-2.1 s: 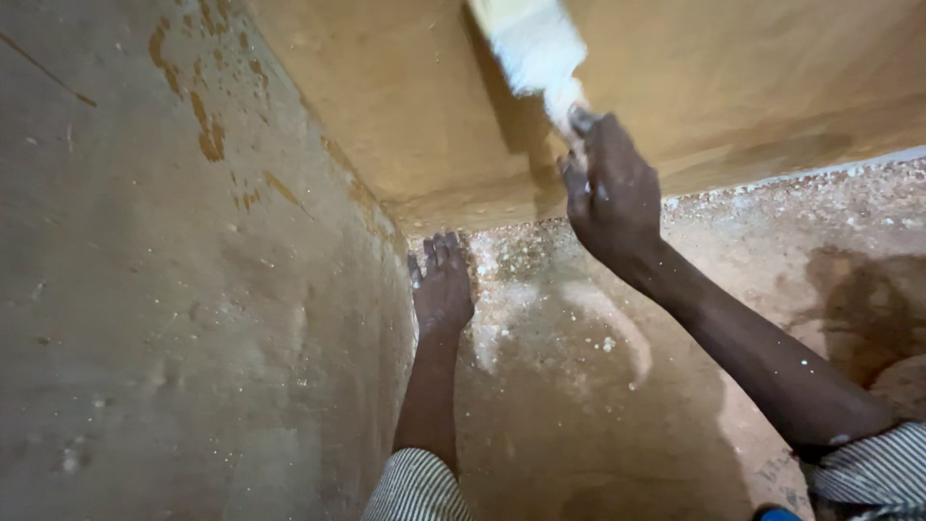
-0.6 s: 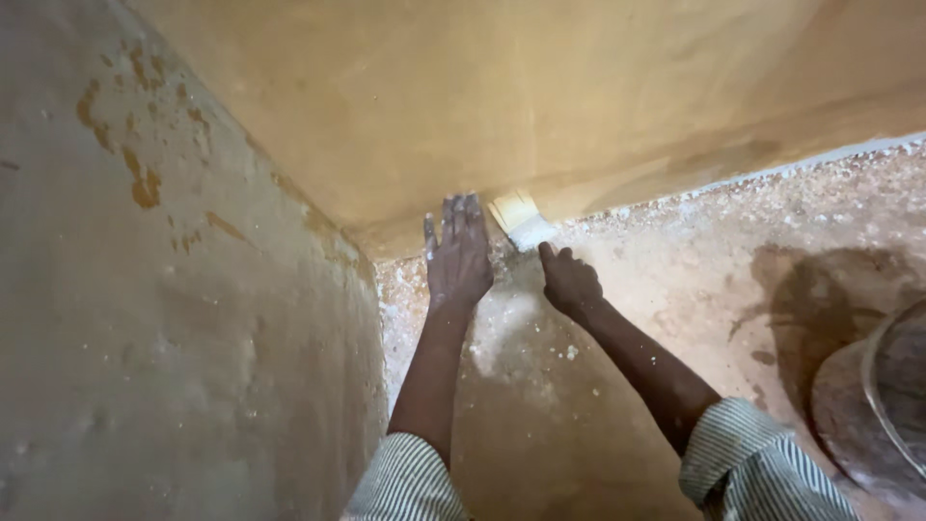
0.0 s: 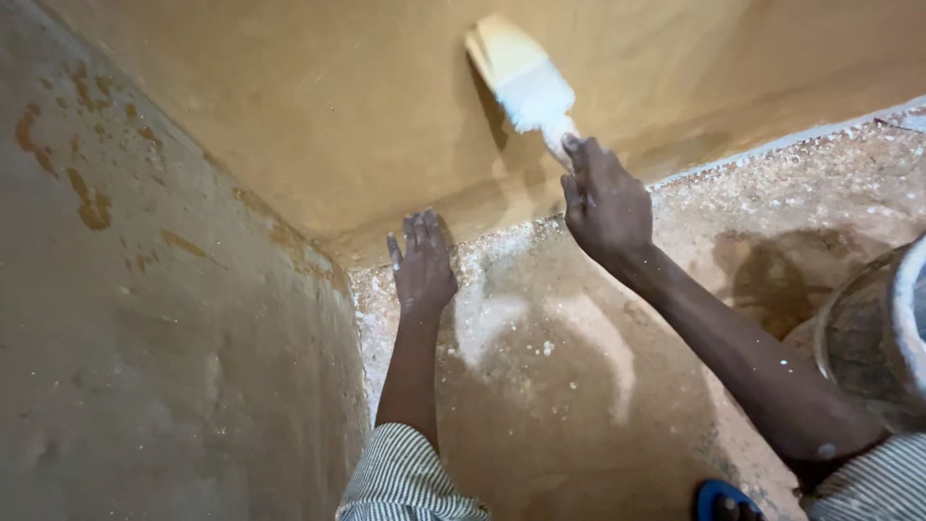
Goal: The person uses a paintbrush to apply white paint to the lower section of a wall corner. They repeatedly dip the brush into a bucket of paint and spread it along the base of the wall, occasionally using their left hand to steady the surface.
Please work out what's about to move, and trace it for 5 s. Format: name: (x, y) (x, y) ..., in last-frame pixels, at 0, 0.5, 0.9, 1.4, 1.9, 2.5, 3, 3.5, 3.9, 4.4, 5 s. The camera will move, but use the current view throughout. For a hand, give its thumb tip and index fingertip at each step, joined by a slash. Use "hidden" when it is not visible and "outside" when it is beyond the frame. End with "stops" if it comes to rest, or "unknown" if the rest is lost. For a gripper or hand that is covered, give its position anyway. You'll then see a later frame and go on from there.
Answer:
wide flat paintbrush: (532, 97) (521, 247) (557, 127) (547, 196) (562, 183) (597, 84) (544, 236) (677, 228) (567, 229) (478, 253) (673, 216)
left hand: (441, 264)/(426, 212) (453, 261)/(445, 209) (468, 253)/(464, 207) (482, 256)/(481, 209) (486, 262)/(486, 215) (487, 257)/(485, 209) (481, 273)/(475, 224) (469, 284)/(452, 240) (436, 310)/(417, 264) (434, 308)/(415, 259) (454, 299)/(439, 253)
right hand: (569, 181)/(577, 154) (549, 281)/(542, 259) (591, 183)/(592, 161) (577, 246)/(569, 223) (596, 232)/(594, 210) (605, 171)/(619, 152) (575, 281)/(566, 259) (657, 261)/(668, 259) (554, 270)/(572, 261) (494, 295)/(507, 269) (642, 252)/(665, 243)

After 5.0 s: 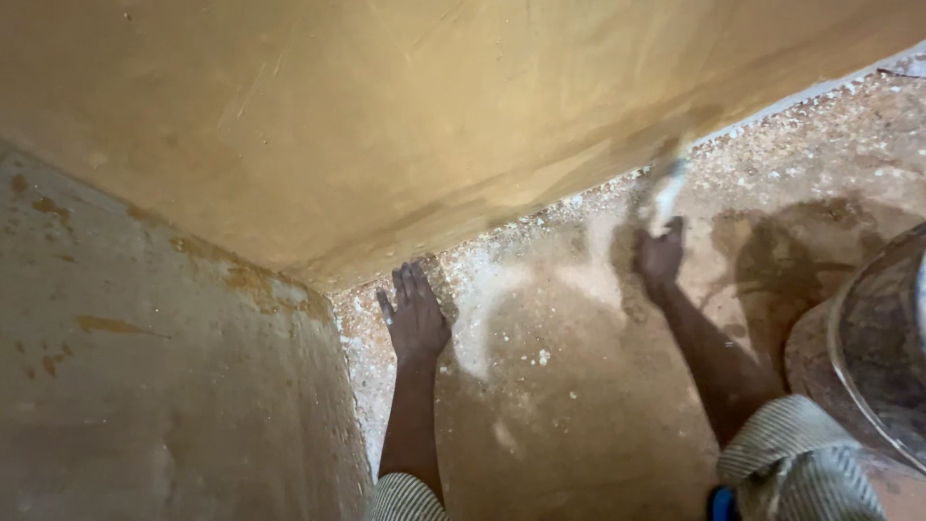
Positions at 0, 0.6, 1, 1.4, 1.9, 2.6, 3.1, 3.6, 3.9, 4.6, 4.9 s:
wide flat paintbrush: (667, 190) (403, 275) (627, 181) (624, 179) (409, 305) (681, 145) (361, 267) (625, 139) (697, 132) (406, 249) (632, 159)
left hand: (433, 311)/(410, 263) (380, 326)/(353, 277) (407, 314)/(380, 263) (395, 325)/(372, 276) (383, 319)/(361, 270) (404, 302)/(388, 249) (349, 317)/(323, 265) (372, 305)/(356, 250) (381, 298)/(362, 246) (361, 297)/(342, 245) (398, 293)/(382, 242)
right hand: (636, 233)/(661, 220) (430, 314)/(440, 279) (619, 234)/(638, 225) (597, 231)/(614, 225) (445, 331)/(446, 294) (639, 194)/(666, 185) (400, 311)/(406, 273) (610, 201)/(628, 186) (651, 187)/(677, 178) (435, 295)/(443, 253) (620, 211)/(641, 195)

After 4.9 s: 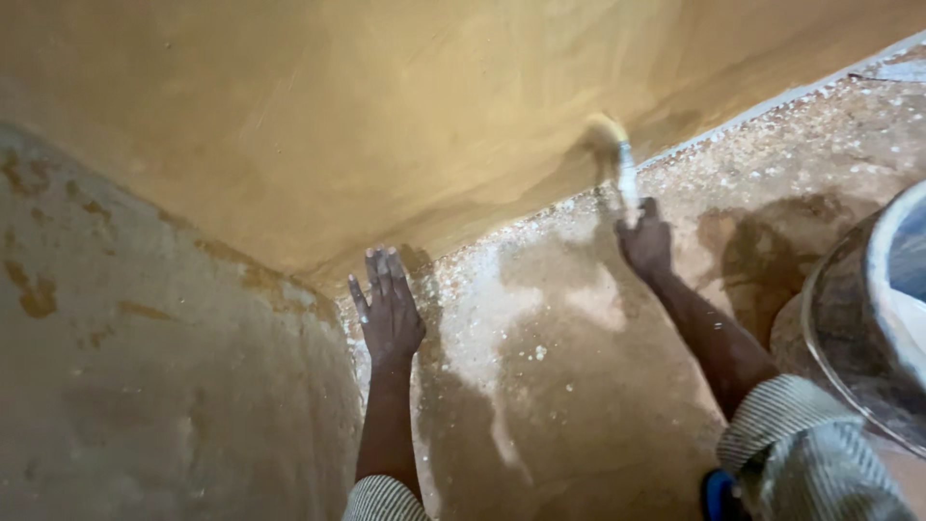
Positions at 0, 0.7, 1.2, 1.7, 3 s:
wide flat paintbrush: (625, 169) (460, 272) (648, 180) (619, 206) (533, 224)
left hand: (402, 299)/(386, 250) (414, 307)/(397, 257) (443, 297)/(425, 251) (454, 313)/(436, 271) (413, 348)/(376, 304)
right hand: (615, 220)/(635, 204) (493, 309)/(497, 279) (638, 231)/(653, 224) (599, 237)/(616, 238) (517, 256)/(538, 247)

